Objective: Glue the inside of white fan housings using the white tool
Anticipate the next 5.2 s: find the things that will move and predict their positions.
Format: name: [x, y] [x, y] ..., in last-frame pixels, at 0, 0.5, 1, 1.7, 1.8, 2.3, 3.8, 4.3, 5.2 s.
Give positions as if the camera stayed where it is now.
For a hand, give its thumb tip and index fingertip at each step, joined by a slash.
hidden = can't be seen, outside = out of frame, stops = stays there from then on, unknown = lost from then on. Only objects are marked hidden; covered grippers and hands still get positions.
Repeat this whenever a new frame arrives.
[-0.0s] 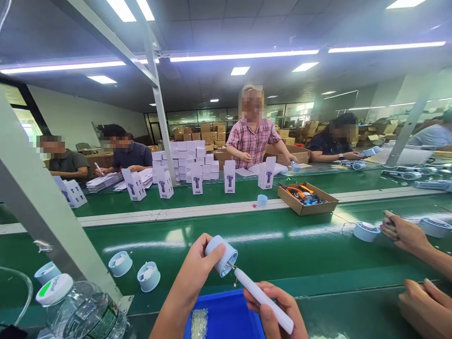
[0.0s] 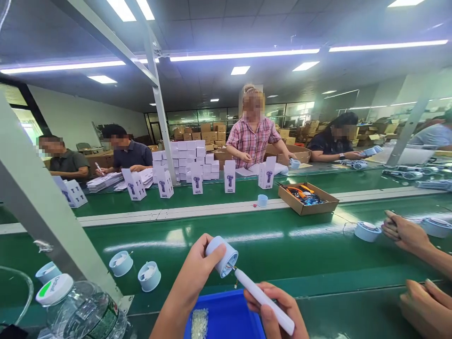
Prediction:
white pen-shaped tool: hidden hidden [253, 288] [233, 330] [232, 330] [253, 338] outside outside [258, 295]
pale blue-white fan housing: [222, 256] [231, 272] [241, 258] [218, 271] stops
pale blue-white fan housing: [149, 276] [149, 276] [149, 276] [149, 276] [149, 276] [167, 289] [144, 294] [158, 289] [219, 267]
left hand: [225, 244]/[218, 253] [229, 243]/[220, 268] [243, 252]/[238, 256] [210, 252]/[209, 242] [202, 252]/[200, 243] [188, 282]/[192, 263] [193, 232]/[195, 235] [200, 235]/[201, 239] [231, 247]/[227, 255]

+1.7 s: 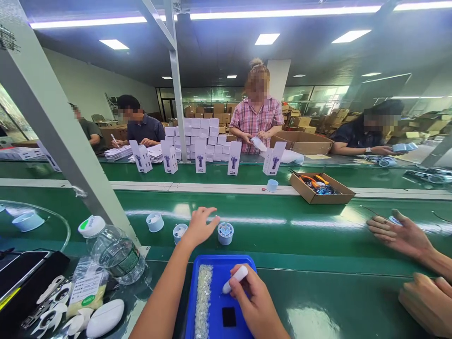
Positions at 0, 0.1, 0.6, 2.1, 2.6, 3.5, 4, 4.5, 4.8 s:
white pen-shaped tool: [235, 279] [234, 279] [252, 286] [250, 288] [238, 296] [261, 257] [246, 263] [252, 259] [235, 273]
pale blue-white fan housing: [180, 233] [180, 233] [191, 233] [202, 212] [209, 214] [241, 219] [248, 225] [226, 221] [229, 236]
left hand: [218, 219]/[217, 212] [210, 219]/[208, 212] [196, 241]/[200, 227] [205, 199]/[207, 202] [211, 202]/[212, 206] [240, 215]/[235, 222] [238, 211]/[233, 230] [228, 230]/[225, 216] [222, 242]/[232, 218]
right hand: [232, 278]/[228, 276] [231, 278]/[228, 279] [243, 272]/[251, 291] [241, 274]/[250, 295] [228, 289]/[237, 305] [264, 258]/[256, 248] [250, 250]/[244, 244] [251, 263]/[254, 265] [235, 271]/[233, 271]

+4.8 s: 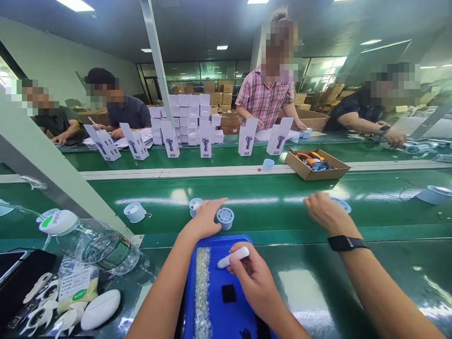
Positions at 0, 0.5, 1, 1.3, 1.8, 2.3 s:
white pen-shaped tool: [233, 257] [228, 257] [254, 263] [272, 278] [253, 278] hidden
pale blue-white fan housing: [196, 206] [197, 210] [191, 203] [186, 195] [188, 191] [217, 182]
left hand: [218, 226]/[227, 201] [203, 214]/[204, 203] [207, 196]/[203, 187] [196, 182]/[198, 176] [195, 179]/[194, 180] [215, 183]/[220, 185]
right hand: [233, 255]/[230, 255] [228, 257]/[225, 254] [248, 257]/[248, 266] [269, 275]/[264, 271] [251, 281]/[247, 279] unknown

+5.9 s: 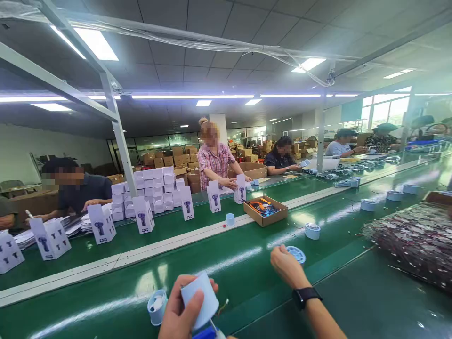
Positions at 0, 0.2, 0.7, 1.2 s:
white pen-shaped tool: [219, 334] outside outside outside
pale blue-white fan housing: hidden [196, 290] [241, 313] [262, 306]
right hand: [272, 255]/[272, 266] [307, 261]/[320, 280] [275, 329]/[267, 289] [259, 321]/[259, 273]

